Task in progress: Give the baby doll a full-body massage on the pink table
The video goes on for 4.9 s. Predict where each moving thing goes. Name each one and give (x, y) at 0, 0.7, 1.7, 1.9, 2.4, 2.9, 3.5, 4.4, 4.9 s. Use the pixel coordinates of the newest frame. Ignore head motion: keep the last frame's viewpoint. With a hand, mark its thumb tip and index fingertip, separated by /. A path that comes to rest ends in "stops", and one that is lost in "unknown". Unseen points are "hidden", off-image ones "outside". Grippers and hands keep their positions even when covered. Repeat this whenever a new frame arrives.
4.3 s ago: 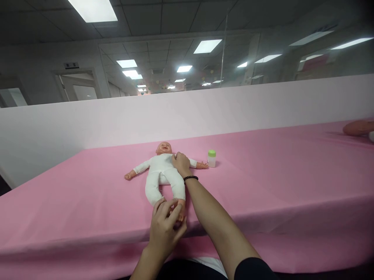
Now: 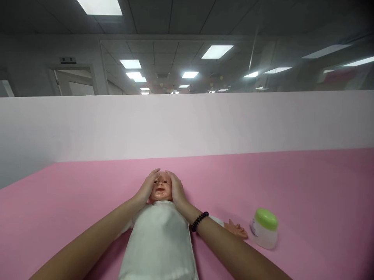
left hand: (160, 172)/(160, 169) (159, 180)/(159, 173) (157, 180)/(159, 172) (159, 180)/(159, 172) (156, 181)/(158, 172) (156, 180)/(159, 172) (159, 180)/(159, 172) stops

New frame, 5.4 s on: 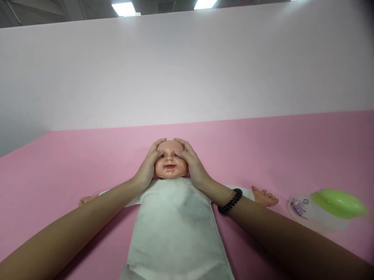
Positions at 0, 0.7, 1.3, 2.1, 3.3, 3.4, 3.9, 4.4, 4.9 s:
left hand: (163, 150)/(166, 140) (163, 149)/(165, 140) (168, 180)/(166, 139) (168, 179)/(167, 139) (173, 180)/(167, 137) stops
right hand: (176, 151)/(173, 140) (175, 150)/(173, 140) (173, 175)/(172, 138) (175, 177)/(172, 138) (171, 179)/(173, 139) stops

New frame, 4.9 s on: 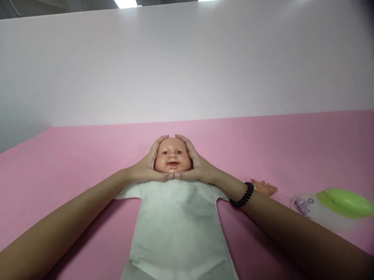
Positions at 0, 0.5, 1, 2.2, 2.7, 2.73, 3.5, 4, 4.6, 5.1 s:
baby doll in white onesie: (177, 219) (177, 219) (177, 219) (174, 252) outside outside hidden hidden hidden hidden
small clear bottle with green cap: (332, 208) (332, 208) (332, 208) (332, 208) (332, 208) (332, 208) (330, 209) (244, 250) (254, 278) outside
left hand: (175, 178)/(169, 134) (174, 177)/(169, 134) (173, 174)/(169, 134) (153, 166)/(154, 160) (115, 185)/(114, 186) (111, 185)/(111, 187) (71, 178)/(125, 152) (145, 183)/(193, 187) (151, 182)/(197, 189) (151, 182)/(198, 191)
right hand: (174, 176)/(175, 135) (176, 174)/(175, 135) (177, 174)/(176, 135) (189, 160)/(188, 155) (238, 186)/(239, 187) (238, 188)/(239, 187) (301, 189)/(318, 176) (231, 195)/(229, 203) (237, 205)/(216, 172) (253, 203)/(218, 166)

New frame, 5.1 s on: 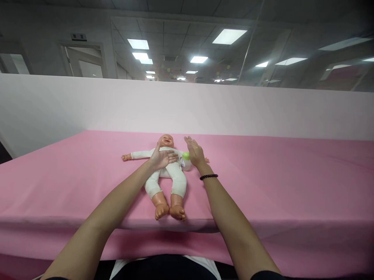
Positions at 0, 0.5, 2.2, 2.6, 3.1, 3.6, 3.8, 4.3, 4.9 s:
small clear bottle with green cap: (186, 161) (191, 161) (213, 162) stops
left hand: (159, 142)/(175, 151) (160, 142)/(176, 150) (162, 157)/(165, 158) (165, 159)/(168, 154) (164, 160)/(165, 161) (164, 158)/(161, 159) (163, 157)/(158, 162) (166, 157)/(166, 153) (164, 157)/(167, 154)
right hand: (188, 146)/(182, 140) (188, 157)/(187, 158) (168, 156)/(163, 155) (166, 157)/(168, 149) (168, 156)/(163, 156) (168, 156)/(170, 152) (170, 156)/(167, 158) (166, 157)/(169, 150) (167, 157)/(163, 152)

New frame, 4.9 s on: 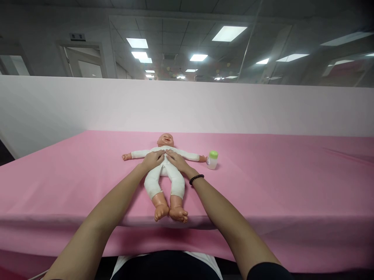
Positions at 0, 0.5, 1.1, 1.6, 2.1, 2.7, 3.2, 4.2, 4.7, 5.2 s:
left hand: (164, 156)/(167, 153) (162, 153)/(158, 158) (164, 155)/(165, 151) (164, 156)/(166, 158) (164, 156)/(163, 154) (164, 156)/(169, 151) (161, 153)/(158, 148) (135, 155)/(130, 149) (137, 151)/(128, 144) (149, 148)/(147, 140)
right hand: (166, 156)/(163, 151) (170, 154)/(169, 157) (166, 156)/(168, 148) (167, 155)/(163, 155) (167, 155)/(169, 150) (166, 156)/(163, 150) (167, 154)/(172, 148) (199, 156)/(197, 149) (195, 151)/(202, 145) (180, 147)/(183, 142)

